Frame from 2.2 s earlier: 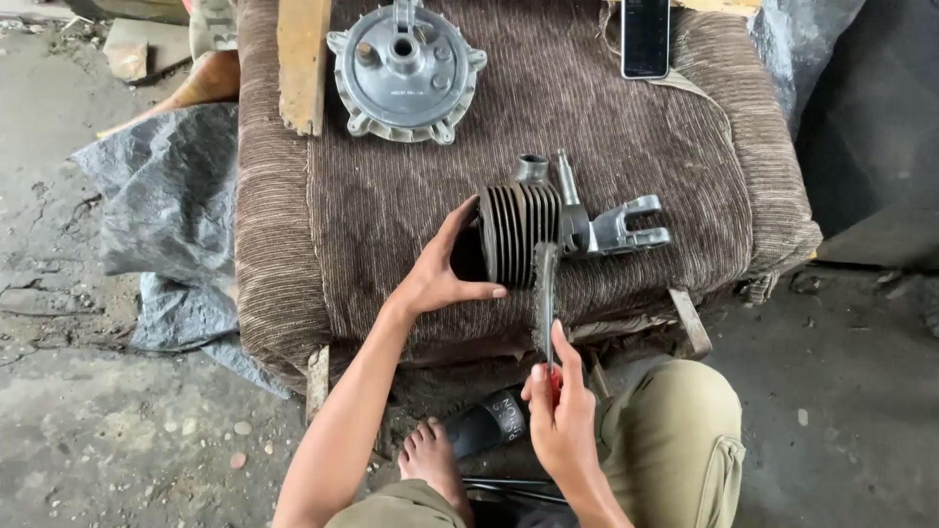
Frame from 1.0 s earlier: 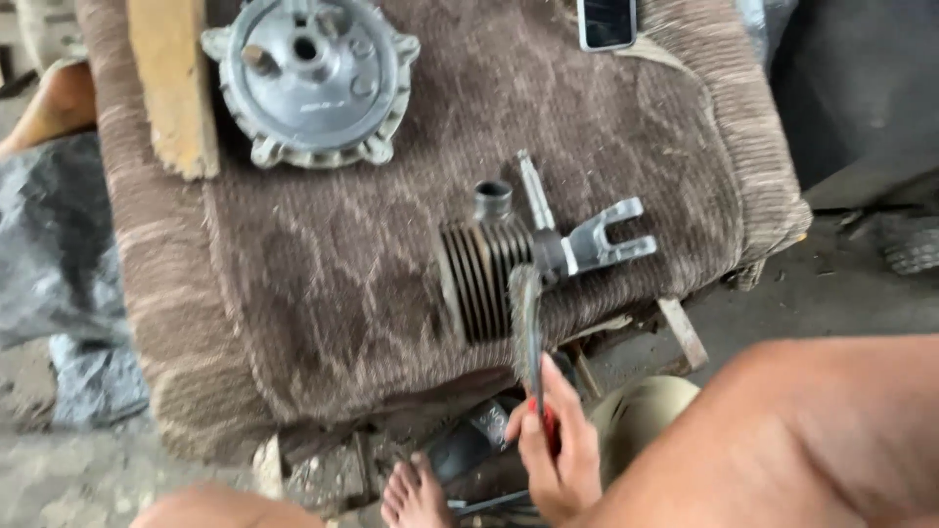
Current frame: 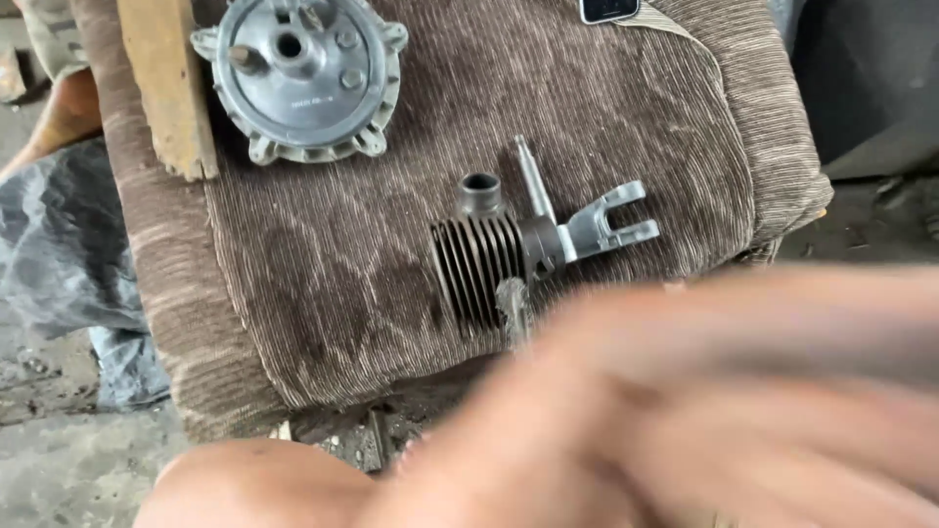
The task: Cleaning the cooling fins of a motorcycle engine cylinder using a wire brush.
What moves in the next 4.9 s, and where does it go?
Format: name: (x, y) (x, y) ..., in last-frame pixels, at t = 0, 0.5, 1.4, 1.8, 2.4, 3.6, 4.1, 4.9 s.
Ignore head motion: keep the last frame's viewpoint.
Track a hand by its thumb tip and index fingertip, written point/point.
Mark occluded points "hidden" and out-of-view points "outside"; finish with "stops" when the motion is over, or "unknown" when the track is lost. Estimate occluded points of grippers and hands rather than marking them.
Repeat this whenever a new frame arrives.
wire brush with red handle: (516, 326) (527, 374) (520, 347) (525, 339) (527, 345) (539, 372) (550, 387) (540, 392)
left hand: outside/(437, 497) (439, 309)/(407, 250) (456, 334)/(407, 215) (471, 346)/(410, 228) (469, 350)/(413, 227) (469, 352)/(415, 226) (469, 349)/(419, 233) (460, 352)/(417, 218)
right hand: (542, 422)/(546, 365) (530, 438)/(538, 381) (524, 408)/(529, 350) (530, 399)/(536, 339) (532, 405)/(537, 343) (555, 428)/(553, 362) (567, 435)/(560, 370) (556, 442)/(547, 389)

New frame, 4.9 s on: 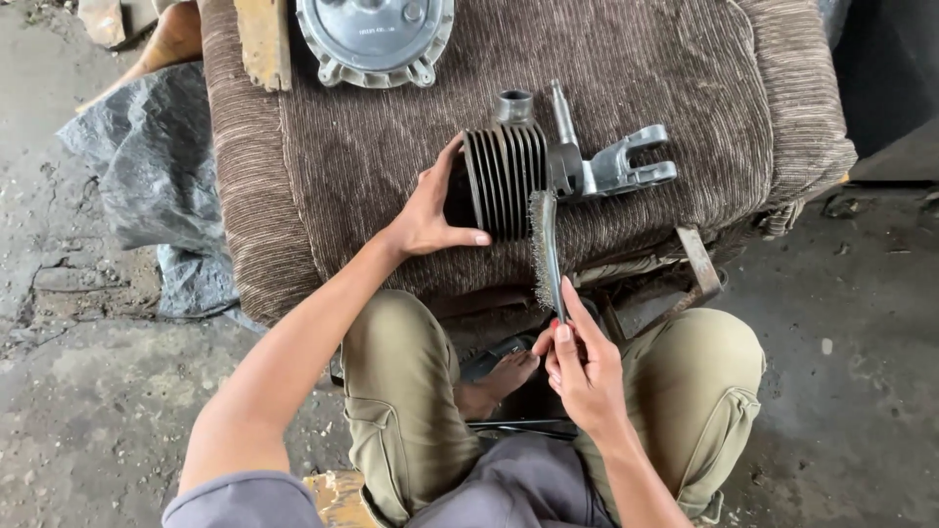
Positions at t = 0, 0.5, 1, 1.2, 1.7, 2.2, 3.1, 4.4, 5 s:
wire brush with red handle: (555, 286) (547, 270) (550, 231) (553, 278) (556, 268) (571, 96) (557, 76) (624, 84) (601, 90)
left hand: (486, 250)/(461, 131) (491, 154)/(451, 61) (477, 92)/(470, 75) (474, 93)/(474, 80) (470, 90)/(478, 80) (457, 66)/(461, 44) (478, 71)/(476, 74) (454, 160)/(475, 113) (455, 161)/(476, 114)
right hand: (564, 329)/(561, 285) (548, 320)/(560, 271) (552, 284)/(563, 233) (556, 321)/(566, 272) (559, 311)/(567, 262) (605, 151)/(582, 104) (697, 3)/(666, 25) outside/(723, 40) (730, 4)/(719, 63)

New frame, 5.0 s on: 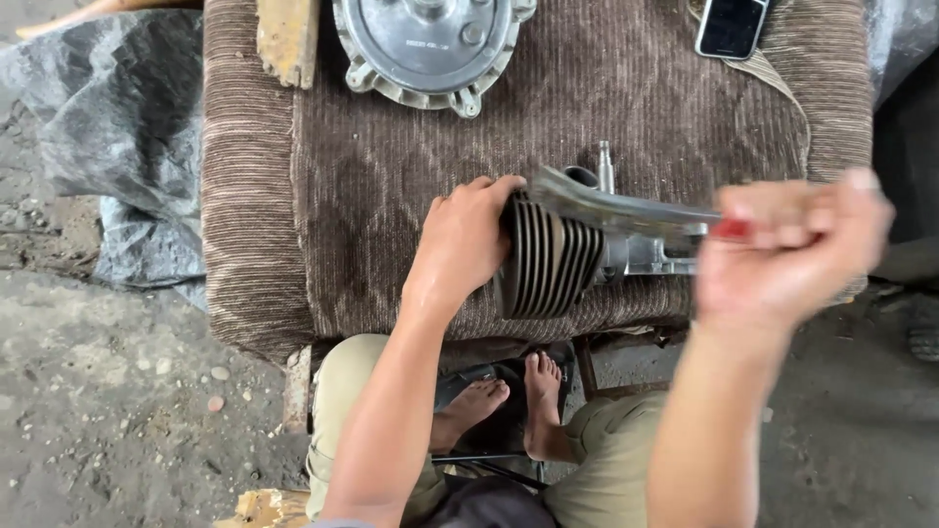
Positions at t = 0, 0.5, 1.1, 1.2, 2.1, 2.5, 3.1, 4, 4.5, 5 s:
wire brush with red handle: (678, 217) (706, 241) (681, 293) (675, 298) (746, 293) (760, 297) (716, 287) (709, 281) (711, 280) (686, 294)
left hand: (487, 228)/(519, 179) (485, 227)/(517, 176) (495, 211)/(516, 176) (499, 210)/(516, 177) (482, 221)/(512, 176) (482, 219)/(512, 176) (495, 211)/(515, 180) stops
right hand: (852, 186)/(823, 243) (903, 213)/(844, 270) (865, 334)/(794, 367) (844, 350)/(787, 375) outside/(903, 350) outside/(860, 379) outside/(836, 351) (902, 297)/(831, 346) (921, 322)/(830, 341) (840, 336)/(786, 380)

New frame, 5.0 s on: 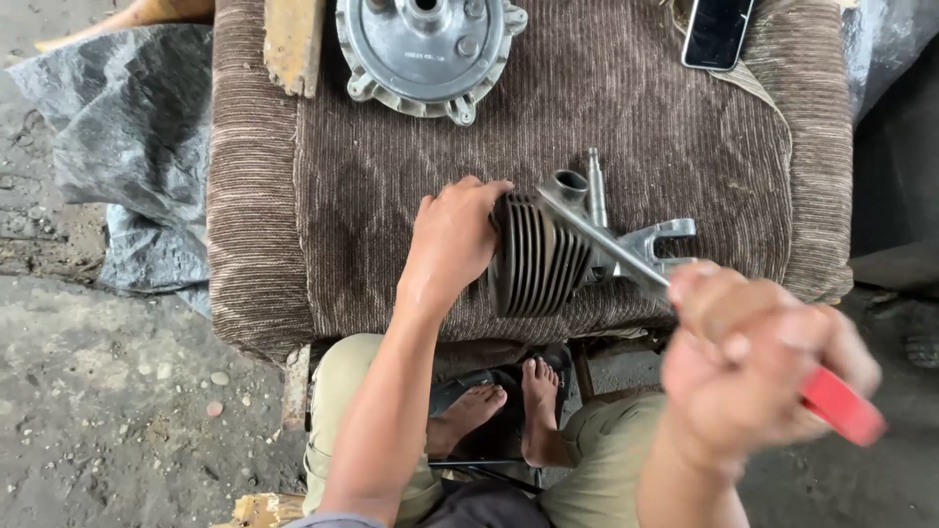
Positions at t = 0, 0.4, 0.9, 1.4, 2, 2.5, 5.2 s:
wire brush with red handle: (663, 283) (679, 283) (664, 264) (665, 276) (607, 313) (597, 290) hidden
left hand: (490, 211)/(509, 185) (488, 212)/(507, 183) (489, 211)/(507, 181) (557, 195)/(569, 162) (588, 221)/(609, 190) (536, 203)/(531, 126) (552, 333)/(519, 179)
right hand: (801, 316)/(756, 362) (852, 315)/(791, 355) (829, 295)/(769, 330) (829, 358)/(739, 333) (625, 411)/(653, 341) (597, 347)/(600, 294) outside

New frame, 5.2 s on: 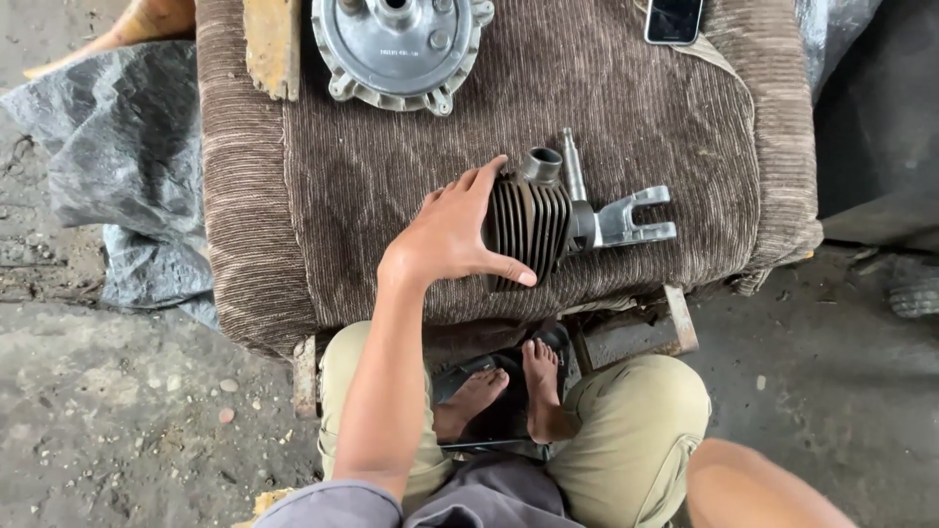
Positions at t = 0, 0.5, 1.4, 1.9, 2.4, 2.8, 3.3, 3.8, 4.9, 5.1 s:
wire brush with red handle: hidden (563, 336) (569, 283) (572, 258) (563, 304) (558, 325) (567, 284) (576, 258) (567, 272) (562, 284)
right hand: outside (577, 383)/(574, 350) (568, 332)/(565, 301) (569, 311)/(564, 285) (560, 348)/(560, 318) (559, 367)/(561, 335) (562, 334)/(559, 305) (571, 315)/(564, 281) (564, 323)/(559, 296) (562, 336)/(557, 305)

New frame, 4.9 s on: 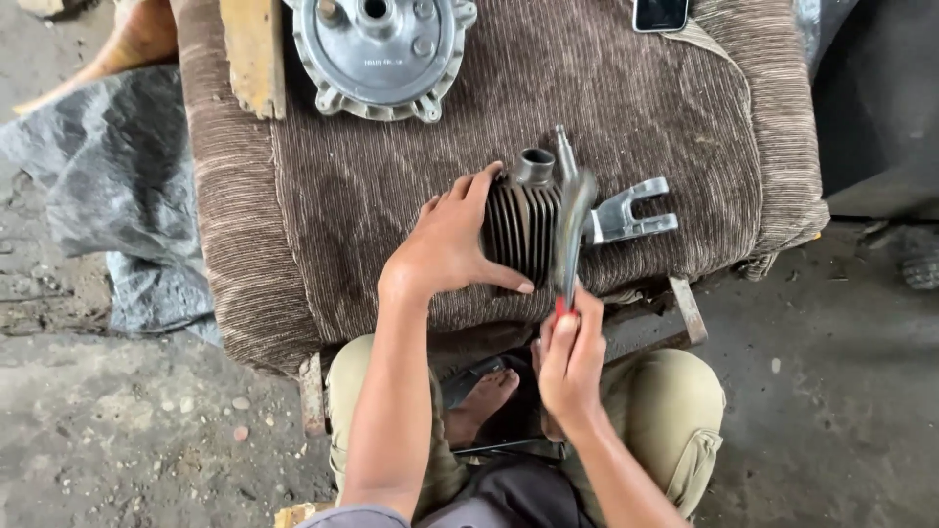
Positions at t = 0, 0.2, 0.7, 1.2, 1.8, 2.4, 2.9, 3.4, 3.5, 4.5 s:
wire brush with red handle: (568, 267) (564, 279) (565, 267) (567, 261) (564, 277) (585, 304) (557, 149) (494, 169) (471, 157) (436, 220)
left hand: (529, 294)/(496, 163) (531, 293)/(496, 159) (532, 291)/(498, 158) (528, 296)/(497, 164) (534, 289)/(498, 158) (552, 262)/(509, 136) (505, 206)/(524, 137) (506, 173)/(510, 154) (486, 162)/(493, 146) (343, 133)/(370, 165)
right hand: (568, 319)/(562, 291) (567, 332)/(561, 301) (563, 319)/(563, 284) (571, 318)/(561, 285) (564, 325)/(561, 292) (591, 353)/(581, 325) (541, 216)/(558, 141) (488, 266)/(505, 147) (554, 224)/(560, 162) (567, 321)/(556, 243)

